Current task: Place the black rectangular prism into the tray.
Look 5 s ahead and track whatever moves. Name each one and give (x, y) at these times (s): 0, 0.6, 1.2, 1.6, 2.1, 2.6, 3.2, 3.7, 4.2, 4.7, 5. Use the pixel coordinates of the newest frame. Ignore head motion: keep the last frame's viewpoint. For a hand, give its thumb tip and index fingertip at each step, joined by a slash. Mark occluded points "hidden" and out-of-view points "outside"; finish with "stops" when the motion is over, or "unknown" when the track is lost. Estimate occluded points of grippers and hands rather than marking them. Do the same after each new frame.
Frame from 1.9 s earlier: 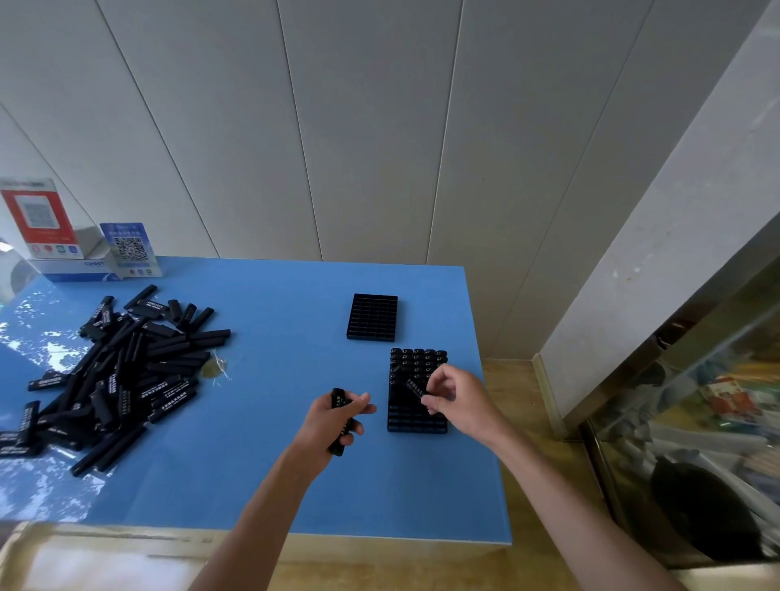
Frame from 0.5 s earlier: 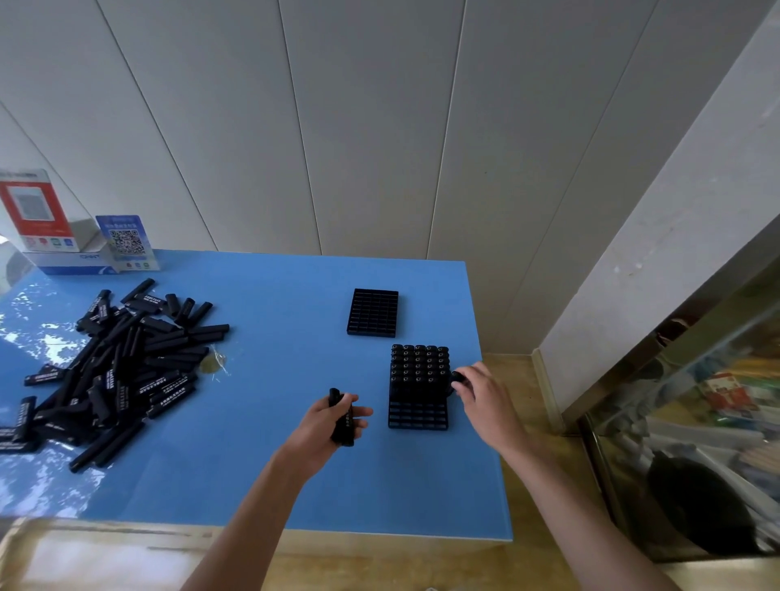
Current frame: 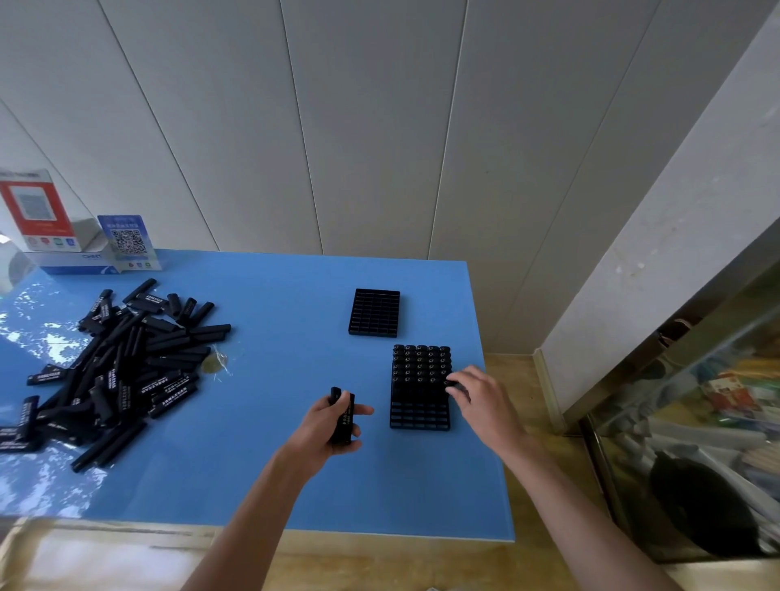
black lighter: (346, 418) (359, 408) (364, 399) (371, 395) (403, 377) (407, 384) (402, 391) (396, 389) (395, 389) hidden hidden
black lighter: (334, 411) (347, 399) (350, 393) (356, 391) (333, 402) (320, 407) (323, 399) (326, 397) (338, 391) (387, 382) (405, 378)
left hand: (350, 393)/(358, 403) (361, 392)/(368, 396) (364, 381)/(366, 395) (373, 384)/(378, 399) (344, 391)/(348, 403) (332, 395)/(335, 407) (328, 401)/(338, 407) (331, 399)/(341, 405) (339, 398)/(352, 396) (389, 392)/(386, 385) (398, 385)/(392, 377)
right hand: (450, 388)/(448, 381) (452, 386)/(449, 386) (386, 402)/(376, 399) (375, 408)/(371, 398) (403, 384)/(402, 372) (411, 385)/(410, 379) (404, 394)/(403, 384) (401, 391)/(400, 391) (405, 391)/(395, 380) (393, 389)/(389, 381) (408, 397)/(409, 383)

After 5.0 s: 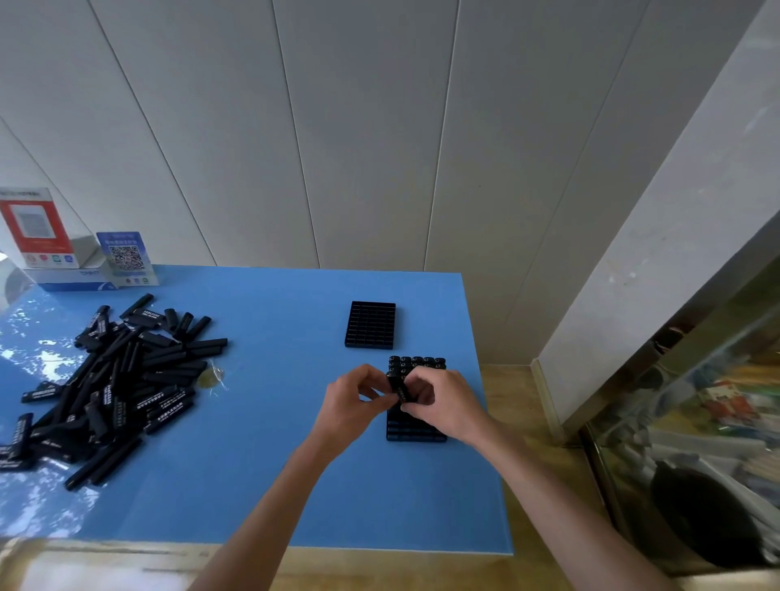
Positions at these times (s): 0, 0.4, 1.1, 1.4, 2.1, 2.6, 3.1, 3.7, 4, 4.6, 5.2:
black lighter: (401, 390) (415, 392) (414, 397) (413, 401) (415, 404) (413, 402) (415, 402) (412, 404) (410, 402) hidden hidden
left hand: (394, 397)/(388, 389) (359, 399)/(360, 382) (337, 402)/(341, 386) (339, 406)/(346, 392) (342, 406)/(347, 387) (347, 405)/(352, 386) (346, 408)/(351, 389) (349, 411)/(354, 391) (349, 408)/(354, 389) (347, 389)/(352, 372) (253, 442)/(255, 416)
right hand: (404, 409)/(405, 394) (412, 404)/(422, 406) (416, 400)/(410, 386) (414, 404)/(410, 394) (416, 409)/(413, 403) (414, 404)/(412, 399) (416, 408)/(415, 399) (415, 407)/(412, 402) (410, 406)/(408, 401) (397, 377)/(392, 368) (308, 416)/(303, 400)

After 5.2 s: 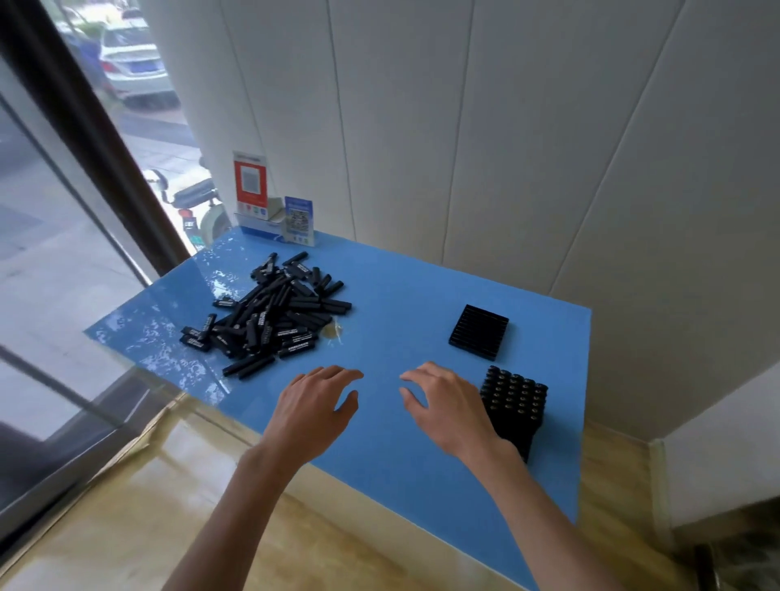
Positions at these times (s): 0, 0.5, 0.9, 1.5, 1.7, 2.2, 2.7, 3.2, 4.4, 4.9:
left hand: (355, 387)/(361, 368) (157, 415)/(171, 395) (79, 393)/(94, 374) (119, 284)/(133, 277) (144, 275)/(159, 269) (198, 268)/(210, 267) (245, 281)/(268, 249) (258, 281)/(270, 269) (247, 282)/(251, 266) (249, 277)/(241, 275)
right hand: (403, 384)/(401, 370) (228, 403)/(237, 392) (159, 377)/(170, 369) (180, 287)/(189, 286) (196, 281)/(203, 279) (218, 284)/(221, 285) (239, 290)/(241, 288) (253, 298)/(256, 298) (252, 306)/(250, 306) (254, 312)/(252, 311)

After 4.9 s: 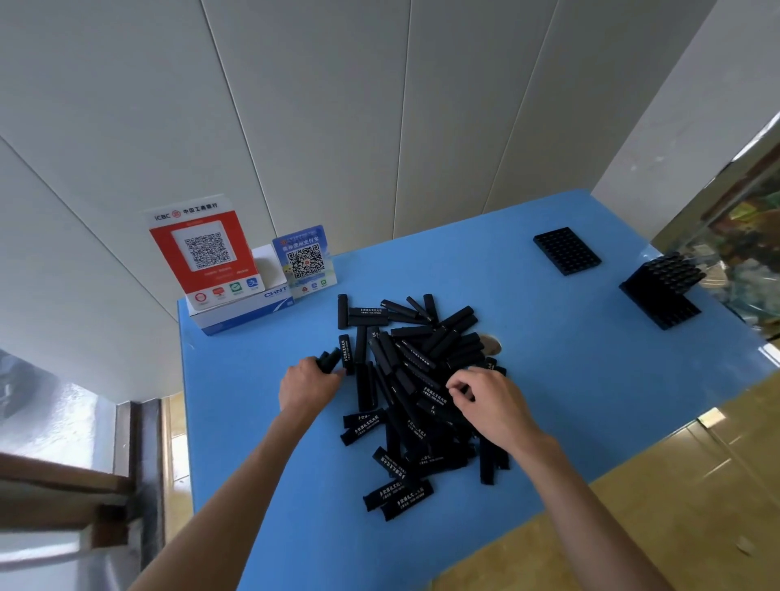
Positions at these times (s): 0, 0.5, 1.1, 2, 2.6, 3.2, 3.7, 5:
bunch of black lighters: (328, 363) (348, 375) (273, 417) (260, 438) (265, 440) (325, 426) (510, 447) (739, 356)
small bunch of black lighters: hidden hidden hidden (391, 366) (369, 355) (465, 400) (675, 481) outside
left hand: (340, 371)/(320, 380) (355, 394)/(333, 392) (295, 402)/(293, 407) (282, 426)/(279, 427) (291, 430)/(285, 430) (352, 429)/(344, 426) (546, 454)/(532, 454) outside/(762, 350)
right hand: (453, 392)/(449, 393) (445, 393)/(441, 393) (376, 387)/(410, 359) (378, 396)/(392, 372) (359, 365)/(364, 362) (441, 398)/(447, 406) (652, 463)/(656, 474) outside

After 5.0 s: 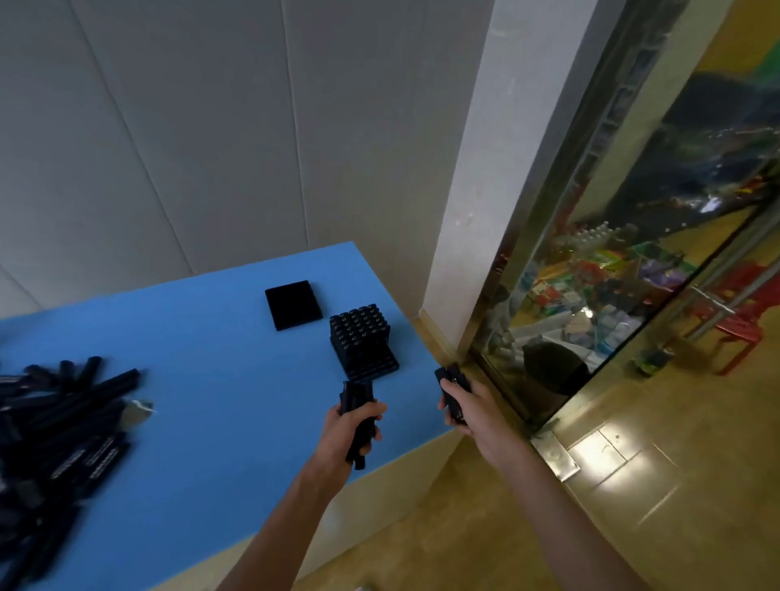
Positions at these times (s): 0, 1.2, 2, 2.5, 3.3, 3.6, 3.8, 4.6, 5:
bunch of black lighters: (357, 418) (347, 384) (315, 397) (310, 406) (306, 405) (308, 406) (309, 406) (324, 392) (344, 376)
small bunch of black lighters: (453, 390) (363, 364) hidden hidden hidden hidden hidden hidden hidden
black lighter: hidden hidden (378, 324) (386, 326) (382, 335) (376, 343) (373, 346) hidden hidden
black lighter: hidden hidden (327, 391) (322, 400) (318, 399) (320, 398) (321, 399) (336, 385) (364, 375)
left hand: (386, 410)/(379, 410) (359, 351)/(364, 360) (327, 373)/(323, 379) (321, 381)/(318, 385) (317, 381)/(313, 386) (319, 382)/(315, 387) (320, 383)/(316, 387) (341, 367)/(337, 375) (375, 356)/(359, 366)
right hand: (441, 384)/(436, 387) (356, 355)/(343, 356) (380, 332)/(370, 324) (387, 328)/(383, 331) (381, 339)/(380, 333) (376, 347)/(369, 338) (374, 348)/(368, 341) (360, 351)/(359, 350) (360, 351)/(359, 357)

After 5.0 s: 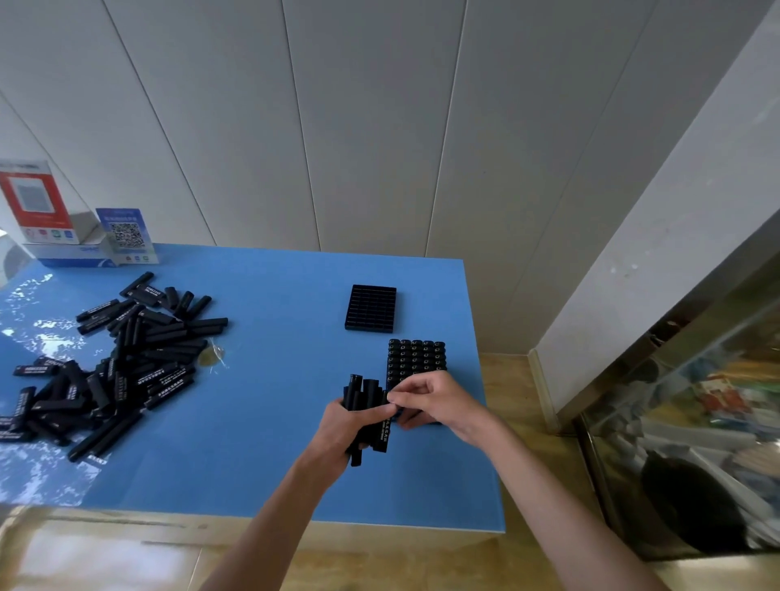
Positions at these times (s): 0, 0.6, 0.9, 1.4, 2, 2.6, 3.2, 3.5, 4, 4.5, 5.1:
bunch of black lighters: (363, 416) (345, 412) (331, 411) (332, 412) (364, 407) (377, 406) (357, 408) (341, 411) (328, 412) (335, 412) (348, 406)
black lighter: (384, 425) (427, 392) (442, 378) (435, 388) hidden hidden hidden hidden hidden hidden hidden
black lighter: hidden hidden hidden (349, 403) (383, 402) (422, 399) (447, 381) (453, 381) (449, 391) (448, 394) hidden
black lighter: hidden hidden hidden hidden hidden hidden hidden hidden (345, 403) (360, 401) (381, 402)
left hand: (401, 411)/(386, 410) (375, 400)/(365, 402) (352, 401)/(348, 404) (357, 399)/(349, 403) (395, 404)/(379, 405) (412, 412)/(400, 407) (384, 396)/(377, 397) (362, 401)/(360, 403) (346, 400)/(344, 404) (358, 399)/(354, 397) (380, 399)/(366, 397)
right hand: (389, 397)/(389, 401) (432, 386)/(436, 379) (441, 384)/(440, 374) (431, 394)/(429, 385) (419, 383)/(414, 379) (404, 416)/(403, 395) (443, 389)/(445, 385) (453, 385)/(455, 381) (445, 398)/(442, 389) (442, 393)/(452, 403) (379, 408)/(375, 384)

